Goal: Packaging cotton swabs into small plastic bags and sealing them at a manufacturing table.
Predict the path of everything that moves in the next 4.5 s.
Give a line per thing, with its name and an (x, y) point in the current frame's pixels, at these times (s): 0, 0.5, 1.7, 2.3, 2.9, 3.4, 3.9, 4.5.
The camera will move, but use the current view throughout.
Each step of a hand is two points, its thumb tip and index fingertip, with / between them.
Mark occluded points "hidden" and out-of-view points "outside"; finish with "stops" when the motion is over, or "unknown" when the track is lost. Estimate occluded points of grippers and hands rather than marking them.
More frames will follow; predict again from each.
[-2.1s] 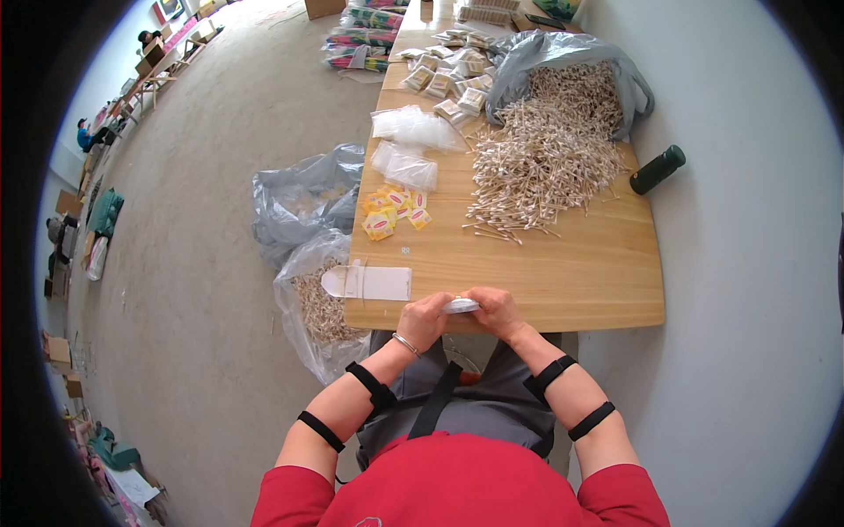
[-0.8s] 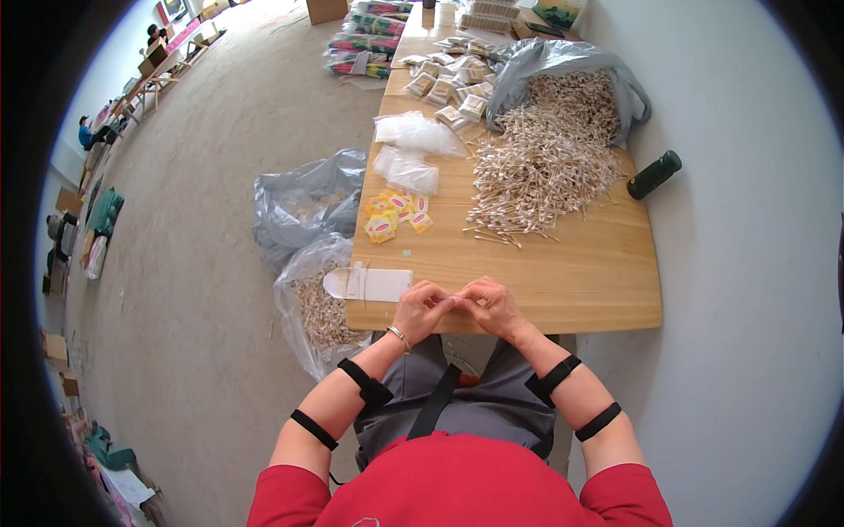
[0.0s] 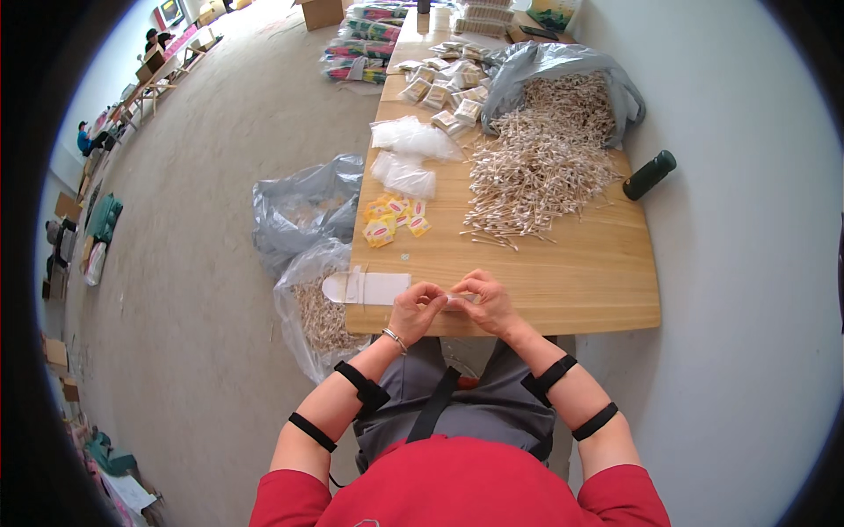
filled packet of cotton swabs: (451, 303) (451, 305) (471, 51) hidden hidden hidden hidden hidden
small empty clear plastic bag: hidden hidden hidden (446, 163) (404, 238) (370, 267) (348, 264) (334, 264)
left hand: (444, 298)/(439, 296) (446, 301)/(442, 297) (414, 290)/(413, 292) (414, 301)/(414, 299) (413, 270)/(405, 261) (364, 279)/(364, 277) (334, 272)/(327, 271) (326, 279)/(319, 286)
right hand: (453, 299)/(456, 292) (457, 303)/(461, 299) (463, 176)/(467, 164) (453, 171)/(456, 172) (406, 248)/(411, 250) (369, 274)/(375, 282) (350, 284)/(358, 288) (339, 282)/(345, 283)

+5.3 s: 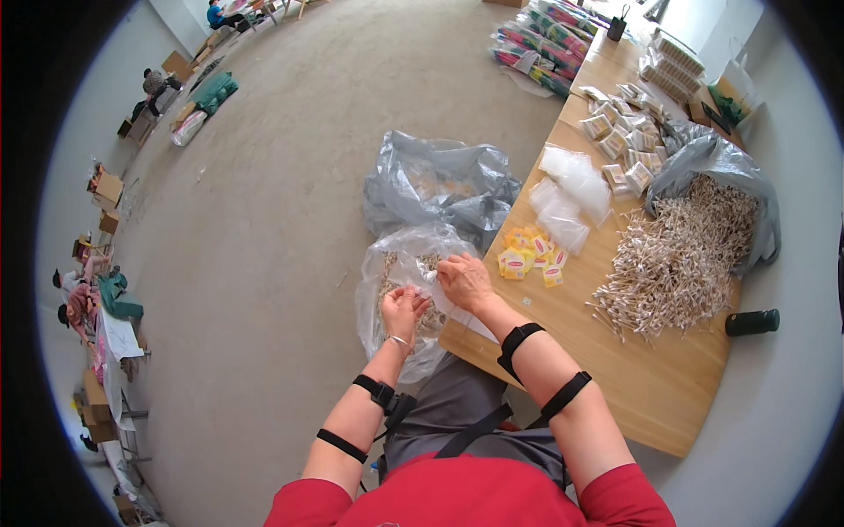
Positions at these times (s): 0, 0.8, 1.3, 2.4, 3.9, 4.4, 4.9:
small empty clear plastic bag: (417, 275) (424, 282) (426, 287) (435, 291) stops
small bunch of cotton swabs: hidden hidden hidden hidden (581, 319) (576, 324) (569, 334)
left hand: (411, 285)/(405, 287) (432, 297)/(422, 298) (446, 306)/(430, 303) (493, 328)/(496, 291) (540, 338)/(554, 318) stops
right hand: (439, 274)/(442, 274) (450, 279)/(449, 277) (457, 281)/(458, 280) (628, 292)/(644, 280) (609, 317)/(632, 301) (591, 335)/(607, 318) (585, 343)/(596, 330)

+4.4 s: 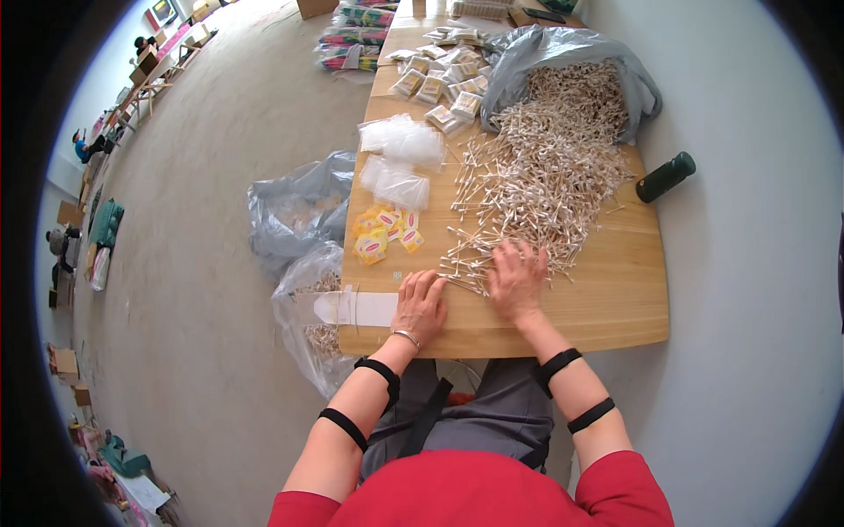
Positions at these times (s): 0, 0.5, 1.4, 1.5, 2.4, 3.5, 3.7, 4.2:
small bunch of cotton swabs: (467, 270) (465, 283) (460, 293) stops
left hand: (440, 301)/(443, 279) (444, 296)/(443, 274) (445, 300)/(446, 285) (447, 299)/(447, 283) (456, 307)/(458, 300) (447, 283)/(445, 277) (449, 282)/(448, 274) (443, 288)/(441, 281)
right hand: (490, 273)/(497, 250) (486, 284)/(490, 266) (492, 284)/(491, 275) (491, 280)/(489, 272) (469, 291)/(466, 284) (472, 298)/(483, 271) (477, 297)/(485, 270) (482, 294)/(484, 273)

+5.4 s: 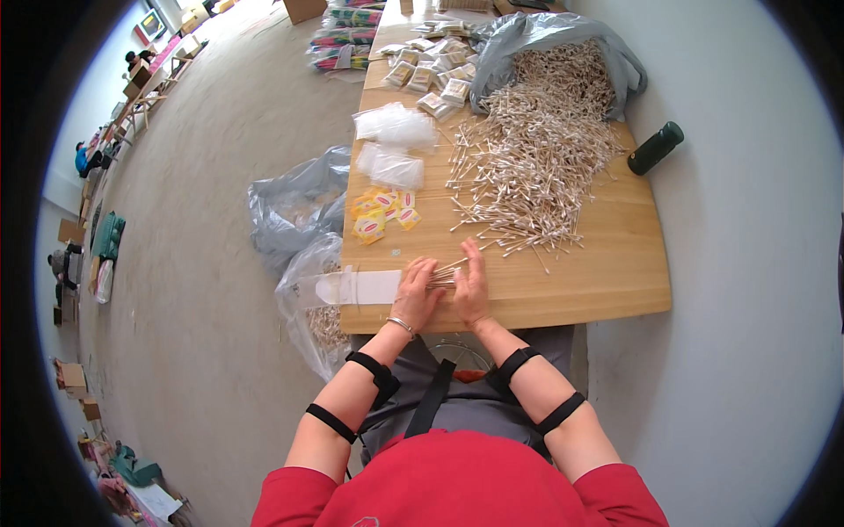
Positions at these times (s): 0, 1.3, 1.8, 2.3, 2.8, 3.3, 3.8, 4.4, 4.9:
small bunch of cotton swabs: (444, 277) (448, 279) (430, 279) (428, 277) (438, 277) (432, 279) (426, 280) (433, 281) (433, 281)
left hand: (440, 290)/(435, 261) (471, 311)/(440, 260) (422, 289)/(403, 254) (414, 284)/(403, 254) (405, 269)/(396, 246) (408, 265)/(404, 246) stops
right hand: (458, 272)/(461, 244) (499, 241)/(496, 236) (445, 268)/(439, 263) (427, 311)/(436, 264) (461, 281)/(472, 245) (450, 269)/(454, 242) (440, 272)/(435, 254) (449, 268)/(453, 244) (469, 264)/(473, 239)

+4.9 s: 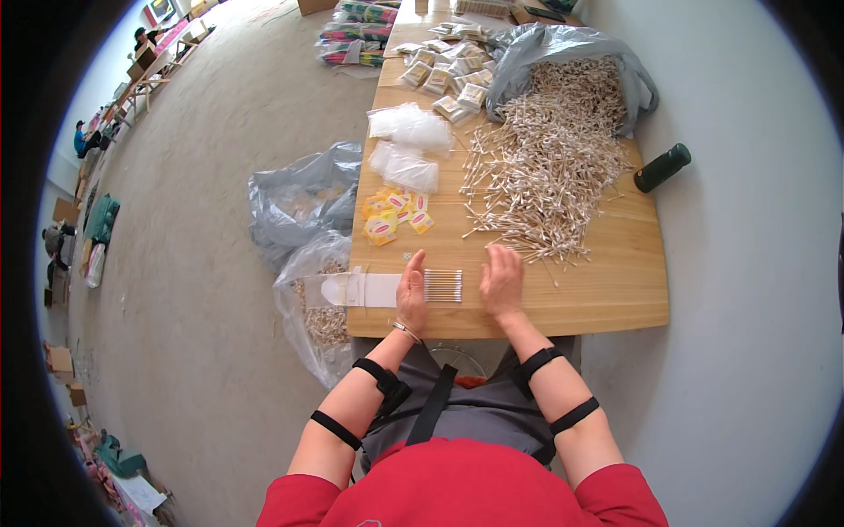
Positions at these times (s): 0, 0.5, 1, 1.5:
right hand: (479, 271)/(485, 247) (459, 251)/(457, 249) (459, 270)/(460, 254) (435, 304)/(454, 263)

